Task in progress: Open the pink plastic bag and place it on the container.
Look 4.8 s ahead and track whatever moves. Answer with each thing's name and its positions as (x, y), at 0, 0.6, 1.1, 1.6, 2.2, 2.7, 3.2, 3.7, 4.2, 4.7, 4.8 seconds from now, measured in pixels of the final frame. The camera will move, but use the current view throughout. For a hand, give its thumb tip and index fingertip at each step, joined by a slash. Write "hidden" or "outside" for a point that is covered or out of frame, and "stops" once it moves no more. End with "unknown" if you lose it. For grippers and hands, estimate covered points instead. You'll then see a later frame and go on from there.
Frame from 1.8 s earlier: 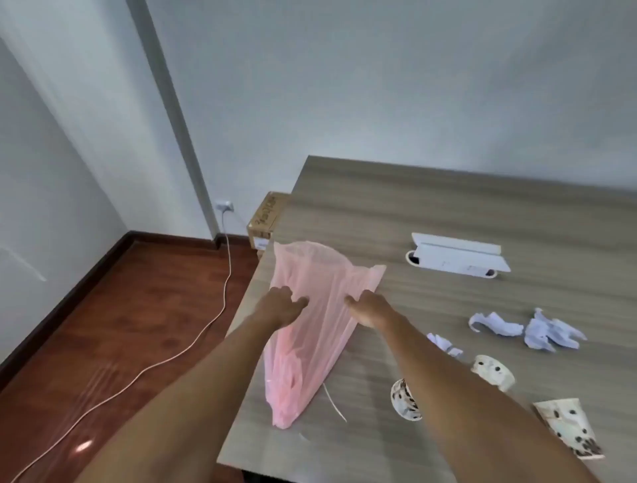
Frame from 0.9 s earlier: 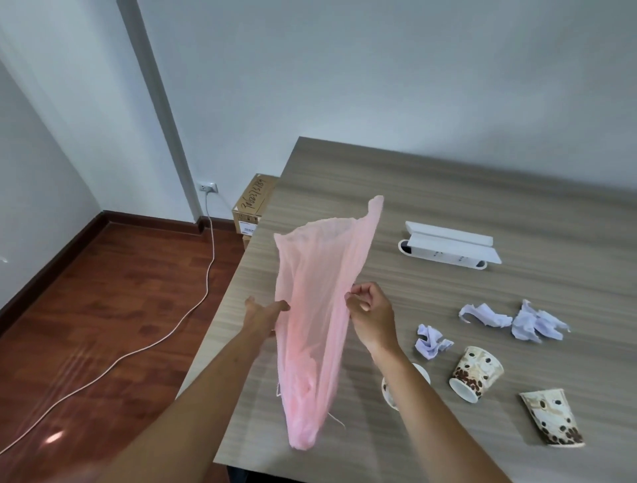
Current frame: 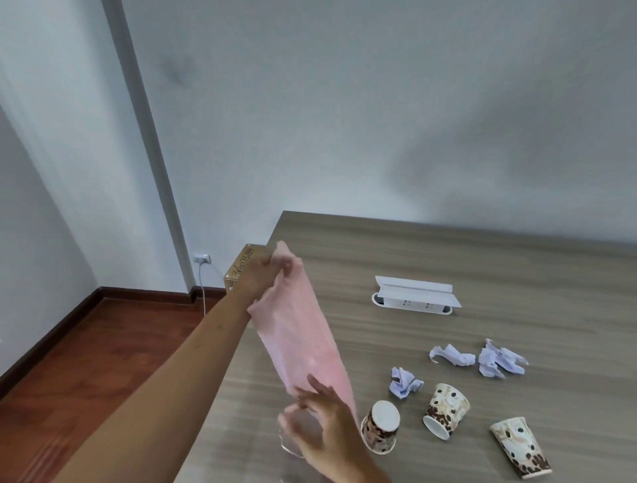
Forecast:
pink plastic bag: (301, 334) (310, 311) (310, 326) (311, 337) (318, 337) (319, 350) (324, 376) (312, 363) (291, 342) (304, 338) (303, 339)
left hand: (287, 255)/(288, 272) (320, 319)/(320, 305) (288, 299)/(283, 287) (256, 299)/(263, 296) (265, 274)/(274, 284) (263, 304)/(270, 311) (350, 347)/(341, 326) (316, 274)/(315, 278) (273, 253)/(275, 253) (252, 245)/(254, 249) (253, 243)/(253, 248)
right hand: (281, 417)/(289, 418) (339, 308)/(339, 311) (356, 326)/(358, 327) (386, 339)/(388, 336) (366, 326)/(367, 323) (381, 325)/(376, 331) (362, 304)/(355, 312) (355, 343)/(355, 332) (359, 340)/(365, 349) (376, 320)/(379, 337) (371, 320)/(370, 331)

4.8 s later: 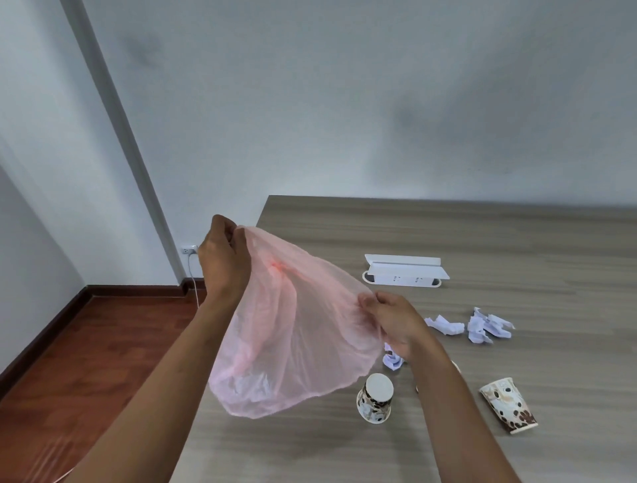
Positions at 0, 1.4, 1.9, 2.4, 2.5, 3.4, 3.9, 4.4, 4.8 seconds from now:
pink plastic bag: (291, 321) (312, 335) (320, 343) (305, 327) (307, 326) (302, 338) (291, 323) (296, 320) (302, 336)
left hand: (233, 227)/(234, 232) (283, 236)/(286, 235) (268, 232)/(271, 230) (219, 221)/(220, 218) (218, 228)/(219, 226) (262, 244)/(273, 242) (229, 232)/(240, 228) (209, 237)/(221, 232) (238, 282)/(226, 257)
right hand: (359, 297)/(359, 307) (354, 295)/(355, 305) (354, 276)/(334, 302) (351, 310)/(336, 312) (360, 294)/(340, 304) (367, 307)/(357, 314) (368, 312)/(350, 305) (384, 285)/(366, 289) (376, 292)/(368, 300)

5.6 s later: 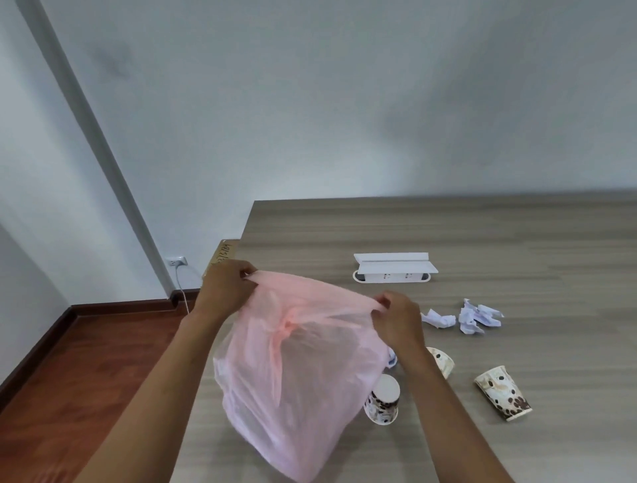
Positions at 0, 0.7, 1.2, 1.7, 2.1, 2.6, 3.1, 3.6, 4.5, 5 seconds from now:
pink plastic bag: (299, 364) (293, 368) (270, 360) (285, 351) (283, 309) (272, 301) (295, 332) (322, 332) (302, 361) (308, 362)
left hand: (244, 283)/(257, 275) (259, 270)/(273, 275) (173, 287)/(184, 286) (208, 292)/(218, 284) (213, 269)/(217, 267) (165, 242)/(155, 257) (223, 272)/(204, 260) (292, 351)/(300, 312) (300, 291)/(271, 275) (261, 366)/(257, 344)
right hand: (378, 314)/(371, 304) (246, 386)/(254, 356) (317, 417)/(304, 373) (303, 357)/(295, 305) (307, 304)/(314, 265) (320, 333)/(306, 277) (338, 346)/(313, 297) (368, 333)/(345, 299) (349, 420)/(305, 390) (323, 341)/(331, 308)

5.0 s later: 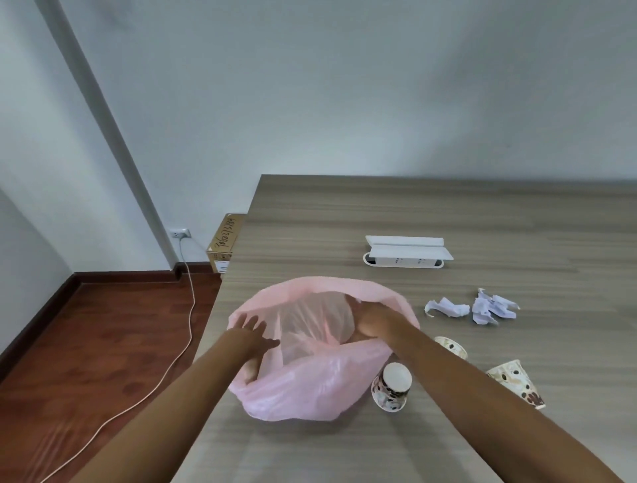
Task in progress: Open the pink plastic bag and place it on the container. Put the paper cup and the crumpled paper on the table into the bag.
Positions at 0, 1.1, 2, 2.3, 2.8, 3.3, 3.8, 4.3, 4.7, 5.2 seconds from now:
pink plastic bag: (318, 349) (328, 360) (346, 379) (364, 375) (379, 363) (378, 364) (378, 359) (377, 359) stops
patterned paper cup: (392, 386) (392, 386) (424, 352) (425, 326) (356, 345) stops
patterned paper cup: (450, 350) (450, 350) (450, 350) (450, 350) (450, 350) (437, 362) (439, 384) (357, 361) (366, 366) (366, 366)
left hand: (270, 350)/(265, 326) (259, 286)/(258, 283) (273, 310)/(275, 308) (295, 313)/(295, 314) (327, 309)/(323, 311) (333, 315)/(330, 315) (334, 304)/(332, 305) (330, 306)/(330, 306) (328, 315)/(328, 313) (336, 319)/(337, 315)
right hand: (335, 328)/(344, 293) (380, 315)/(376, 311) (423, 359)/(431, 338) (445, 330)/(450, 318) (405, 366)/(399, 349) (461, 371)/(442, 337) (463, 398)/(457, 366) (382, 364)/(397, 344) (384, 340)/(378, 335) (413, 337)/(410, 323)

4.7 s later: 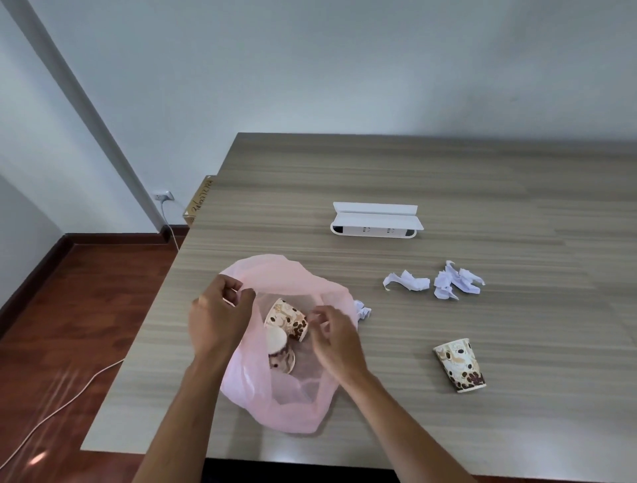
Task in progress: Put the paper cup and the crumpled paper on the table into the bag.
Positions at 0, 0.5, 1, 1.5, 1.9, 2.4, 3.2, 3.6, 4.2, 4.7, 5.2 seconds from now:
pink plastic bag: (287, 344) (291, 341) (294, 338) (324, 337) (323, 329) (326, 314) (391, 322) (402, 325) (416, 328) (406, 321) (402, 325)
flattened patterned paper cup: (460, 364) (460, 364) (460, 364) (460, 364) (460, 364) (460, 364) (465, 364) (473, 339) (373, 300) stops
crumpled white paper ball: (362, 311) (362, 307) (377, 297) (337, 318) (314, 296) (314, 296) (314, 296) (314, 296) hidden hidden hidden
left hand: (243, 293)/(242, 291) (257, 296)/(256, 293) (269, 291)/(268, 288) (327, 268)/(330, 267) (275, 250)/(277, 250) (257, 250)/(257, 253) (330, 282)/(338, 295) (346, 285)/(341, 289) (358, 288)/(357, 286) (351, 278)/(351, 277) (334, 298)/(336, 297)
right hand: (311, 319)/(310, 312) (361, 312)/(361, 297) (382, 312)/(383, 311) (342, 327)/(341, 321) (370, 332)/(400, 321) (405, 290)/(406, 304) (446, 357)/(457, 314) (465, 340)/(477, 318) (363, 286)/(369, 302) (433, 277)/(440, 284) (416, 292)/(413, 280)

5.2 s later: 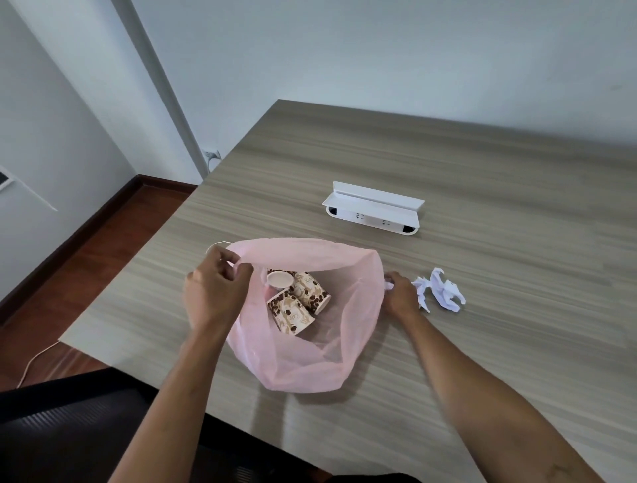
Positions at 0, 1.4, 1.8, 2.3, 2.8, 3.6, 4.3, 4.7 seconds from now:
pink plastic bag: (307, 314) (308, 316) (325, 306) (313, 304) (311, 312) (321, 312) (319, 311) (318, 316)
crumpled white paper: (421, 293) (421, 293) (419, 291) (406, 294) (291, 319) hidden hidden hidden
crumpled white paper: (446, 291) (446, 291) (446, 291) (446, 291) (446, 291) (440, 281) (410, 294) (315, 306)
left hand: (241, 268)/(238, 267) (266, 265)/(263, 265) (302, 250)/(299, 249) (253, 247)/(251, 249) (249, 259)/(246, 261) (287, 258)/(284, 257) (275, 255)/(273, 257) (276, 253)/(272, 255)
right hand: (380, 291)/(384, 278) (343, 271)/(336, 286) (412, 305)/(413, 288) (405, 299)/(402, 291) (309, 325)/(309, 311) (426, 308)/(434, 281) (412, 305)/(425, 306) (317, 309)/(328, 304)

